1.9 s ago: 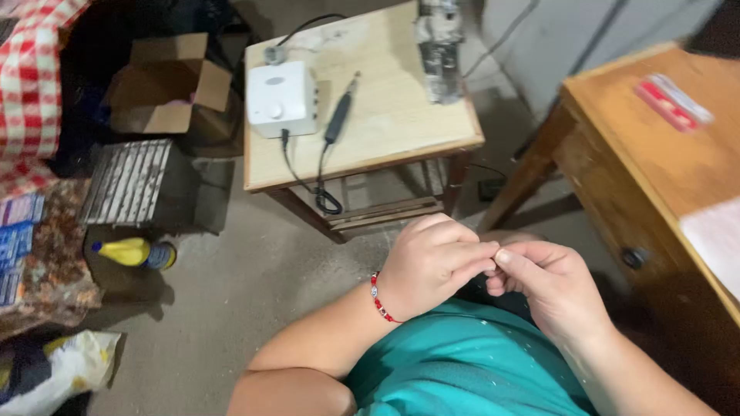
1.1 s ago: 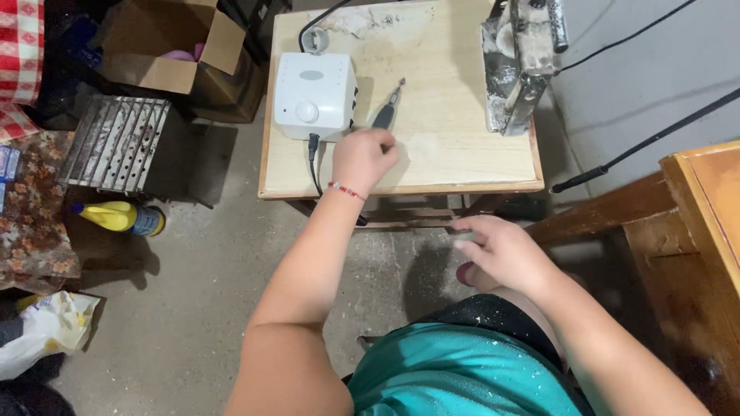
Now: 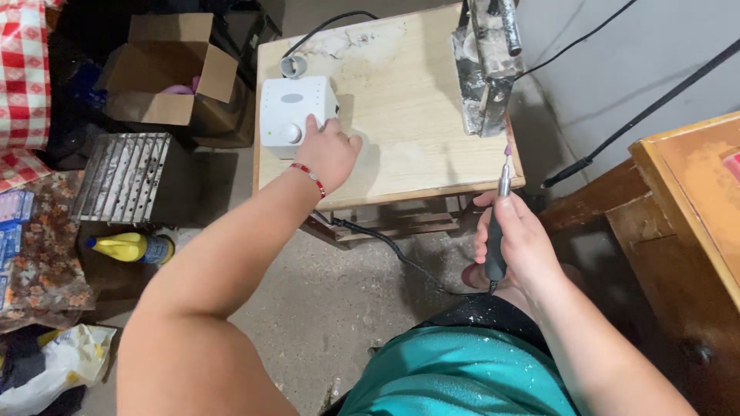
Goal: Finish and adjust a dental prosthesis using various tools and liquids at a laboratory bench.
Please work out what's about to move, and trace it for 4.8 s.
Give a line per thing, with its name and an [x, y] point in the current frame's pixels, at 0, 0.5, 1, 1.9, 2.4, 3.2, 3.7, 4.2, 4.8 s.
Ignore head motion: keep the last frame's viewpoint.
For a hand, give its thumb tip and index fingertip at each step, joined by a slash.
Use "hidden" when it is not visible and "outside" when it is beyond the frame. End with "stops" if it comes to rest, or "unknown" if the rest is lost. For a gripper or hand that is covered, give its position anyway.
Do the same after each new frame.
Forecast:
rotary handpiece with pink bur: [498, 225] [490, 236] [499, 247] [500, 250] [502, 249] [500, 250] [504, 249] stops
small artificial tooth: hidden [458, 226] [480, 240] [482, 243] [484, 243] stops
left hand: [343, 153]/[346, 149] [462, 231]/[458, 223] [484, 243]/[481, 235] [485, 242]/[478, 239] [486, 243]/[480, 239] [488, 242]/[484, 238] [486, 241]/[482, 237] [488, 242]/[487, 239] [490, 244]/[489, 240]
right hand: [502, 195]/[478, 201] [464, 239]/[475, 243] [469, 251]/[488, 254] [475, 249]/[491, 260] [478, 247]/[495, 259] [479, 250]/[484, 262] [476, 244]/[494, 259] [479, 246]/[496, 260] [481, 245]/[503, 257]

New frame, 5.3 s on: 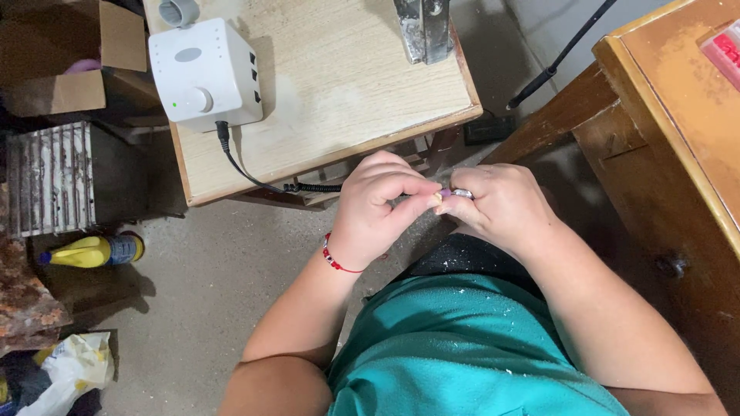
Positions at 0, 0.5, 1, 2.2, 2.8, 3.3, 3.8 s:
rotary handpiece with pink bur: [464, 193] [463, 193] [462, 191] [460, 196] [466, 195] [496, 188] [504, 192]
right hand: [435, 200]/[461, 199] [436, 196]/[462, 201] [433, 199]/[455, 203] [432, 198]/[452, 207] [437, 196]/[451, 203] [438, 192]/[437, 193] [444, 195]/[445, 199]

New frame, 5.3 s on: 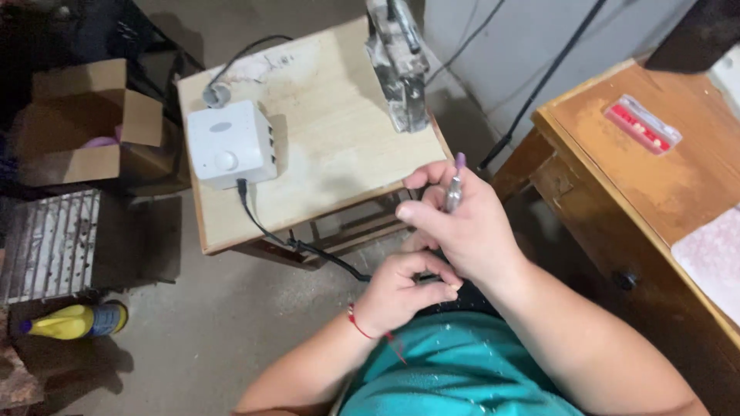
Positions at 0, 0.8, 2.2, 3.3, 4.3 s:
rotary handpiece with pink bur: [452, 199] [341, 160] [402, 138] stops
small artificial tooth: [454, 288] hidden hidden outside outside
left hand: [460, 295]/[456, 279] [349, 182]/[347, 182] outside outside outside
right hand: [399, 212]/[410, 181] [663, 361]/[659, 342] outside outside outside

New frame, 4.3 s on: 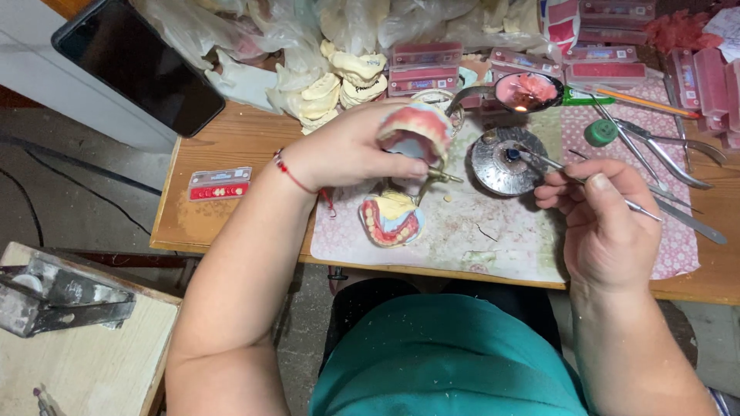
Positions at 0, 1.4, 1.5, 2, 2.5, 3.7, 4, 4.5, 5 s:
articulator with denture models: [409, 156] [416, 146] [417, 147] [421, 146] [423, 145] [424, 145] [423, 145] [413, 143] [413, 147]
metal wax spatula: [587, 183] [580, 186] [580, 187] [456, 264] [436, 263] [434, 260] [438, 260] [620, 130] [598, 119]
left hand: [429, 170]/[441, 149] [436, 154]/[438, 129] [439, 154]/[439, 127] [437, 152]/[439, 125] [440, 154]/[433, 127] [432, 155]/[432, 126] [435, 156]/[431, 128] [438, 153]/[439, 132] [428, 152]/[438, 124]
right hand: [592, 175]/[574, 172] [583, 181]/[570, 177] [583, 180]/[570, 177] [455, 281]/[438, 253] [437, 291]/[422, 263] [445, 289]/[427, 263] [443, 283]/[426, 260] [632, 120]/[615, 118] [615, 114]/[593, 107]

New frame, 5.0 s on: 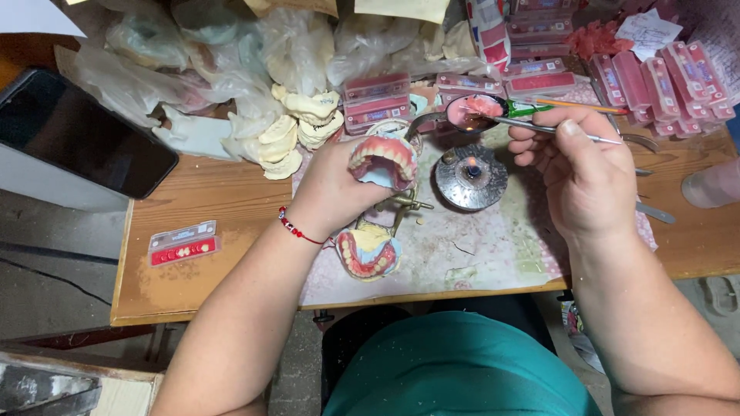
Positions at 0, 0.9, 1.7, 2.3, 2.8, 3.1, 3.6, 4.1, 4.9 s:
metal wax spatula: [548, 129] [545, 128] [538, 126] [545, 127] [541, 128] [542, 126] [471, 239] [461, 270] [458, 284]
right hand: [561, 123]/[541, 119] [576, 119]/[546, 118] [557, 123]/[534, 115] [565, 121]/[539, 115] [561, 124]/[536, 115] [568, 121]/[540, 114] [503, 239]/[480, 232] [477, 282]/[456, 269] [472, 301]/[454, 287]

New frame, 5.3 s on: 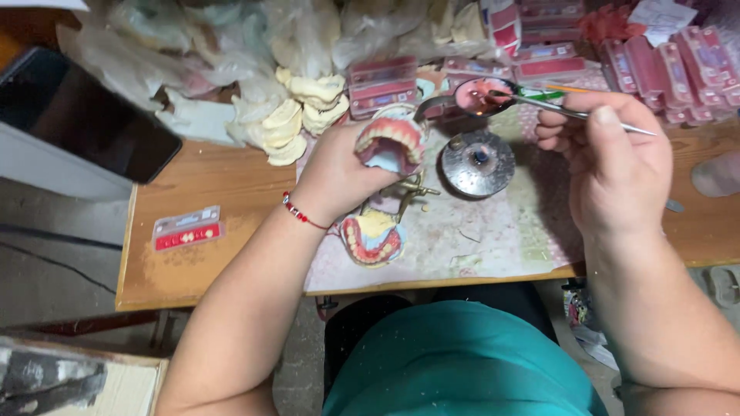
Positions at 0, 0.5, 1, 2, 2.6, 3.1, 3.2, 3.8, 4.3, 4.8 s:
metal wax spatula: [571, 113] [545, 139] [543, 132] [547, 126] [555, 125] [548, 121] [550, 119] [553, 169] [470, 255] [469, 267]
right hand: [597, 106]/[575, 104] [549, 142]/[535, 134] [548, 134]/[532, 126] [559, 129]/[541, 119] [569, 121]/[547, 113] [560, 121]/[539, 108] [563, 119]/[543, 105] [572, 169]/[547, 163] [489, 265]/[467, 255] [485, 281]/[468, 269]

